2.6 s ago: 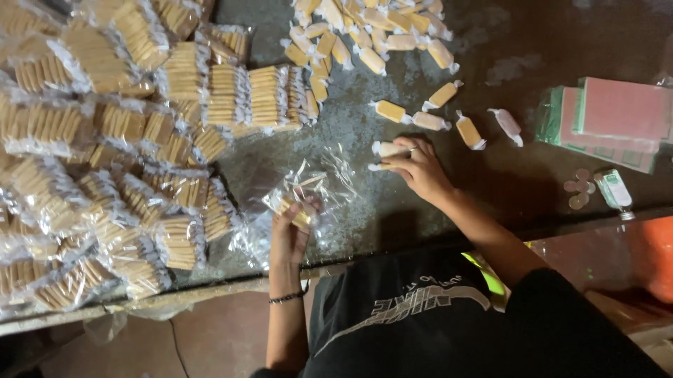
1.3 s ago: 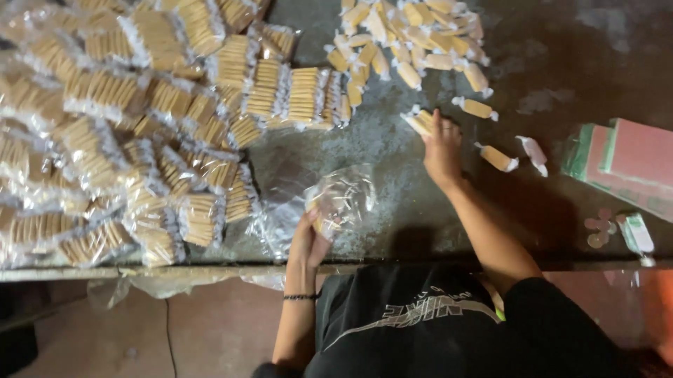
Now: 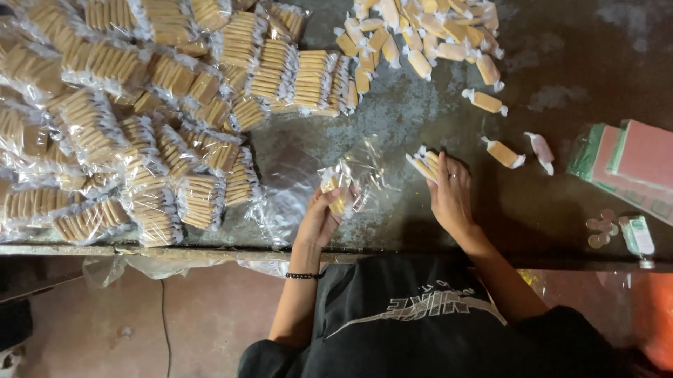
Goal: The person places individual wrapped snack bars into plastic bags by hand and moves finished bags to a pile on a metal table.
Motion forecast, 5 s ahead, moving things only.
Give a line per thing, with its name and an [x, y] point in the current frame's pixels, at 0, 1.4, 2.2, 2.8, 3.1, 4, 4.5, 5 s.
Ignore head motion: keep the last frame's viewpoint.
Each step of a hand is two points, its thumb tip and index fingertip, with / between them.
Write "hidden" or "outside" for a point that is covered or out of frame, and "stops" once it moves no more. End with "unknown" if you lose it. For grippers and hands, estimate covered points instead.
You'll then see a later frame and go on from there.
clear plastic bag of snack bars: [345, 187] [365, 200] [372, 195] [387, 200] [392, 203] [415, 229] [416, 209] [420, 215]
bunch of wrapped snack bars: [426, 165] [403, 195] [425, 186] [432, 195] [428, 216] hidden hidden hidden
left hand: [338, 192]/[342, 181] [372, 202]/[369, 172] [380, 200]/[382, 174] [397, 196]/[397, 192] [395, 191]/[399, 189] [413, 217]/[410, 194] [415, 215]/[416, 181] [411, 214]/[418, 195]
right hand: [427, 181]/[439, 155] [409, 208]/[395, 187] [420, 202]/[415, 183] [431, 208]/[423, 193] [432, 229]/[422, 204] [437, 246]/[411, 193] [446, 209]/[449, 163] [448, 215]/[445, 171]

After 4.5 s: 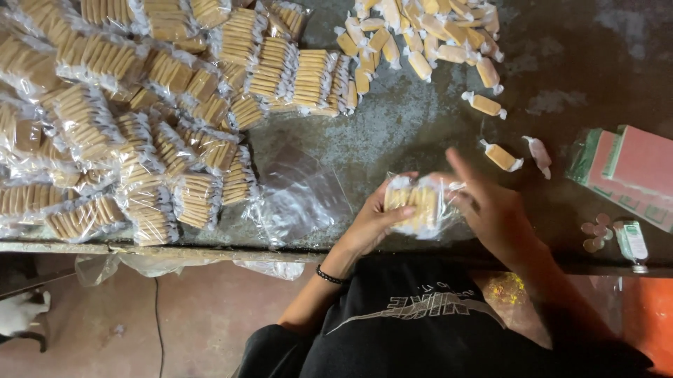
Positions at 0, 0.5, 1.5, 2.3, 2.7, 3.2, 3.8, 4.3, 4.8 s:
clear plastic bag of snack bars: [416, 206] [420, 212] [321, 212] [331, 212] [319, 239] [327, 210] [355, 196] [350, 197] [346, 205]
bunch of wrapped snack bars: hidden hidden [483, 106] [481, 65] [445, 65] [441, 138] [390, 196] [399, 234] [388, 232]
left hand: [416, 211]/[417, 177] [411, 211]/[418, 192] [315, 197]/[329, 181] [325, 203]/[338, 184] [301, 232]/[323, 209] [313, 210]/[325, 185] [346, 195]/[349, 180] [338, 191]/[354, 182] [341, 191]/[364, 188]
right hand: [447, 206]/[450, 160] [449, 212]/[448, 167] [482, 117]/[489, 106] [478, 79]/[484, 62] [446, 80]/[451, 58] [441, 143]/[455, 121] [397, 200]/[376, 186] [404, 252]/[384, 224] [392, 240]/[373, 225]

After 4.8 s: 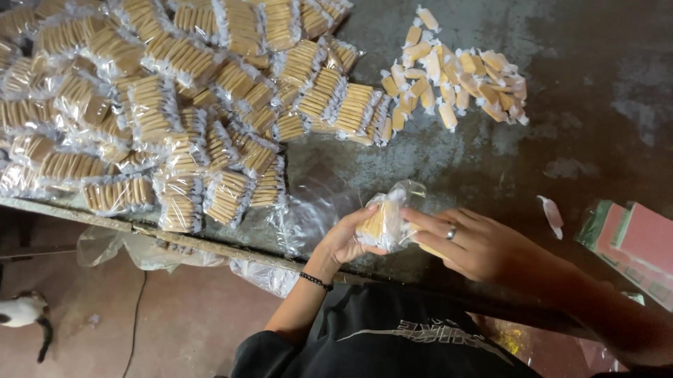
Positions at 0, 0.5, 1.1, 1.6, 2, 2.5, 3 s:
clear plastic bag of snack bars: [384, 220] [382, 226] [404, 231] [418, 227] [428, 225] [429, 225] [423, 216]
bunch of wrapped snack bars: [431, 246] [499, 256] [441, 242] hidden hidden hidden hidden
left hand: [375, 210]/[394, 211] [369, 212]/[391, 209] [397, 233]/[405, 213] [396, 236]/[411, 199] [389, 231]/[419, 192] [389, 212]/[413, 181] [420, 185]/[424, 187]
right hand: [435, 253]/[418, 238] [500, 287]/[476, 248] [450, 262]/[437, 230] [463, 243]/[442, 207] [469, 208]/[466, 207] [444, 205]/[439, 200] [448, 198]/[442, 196]

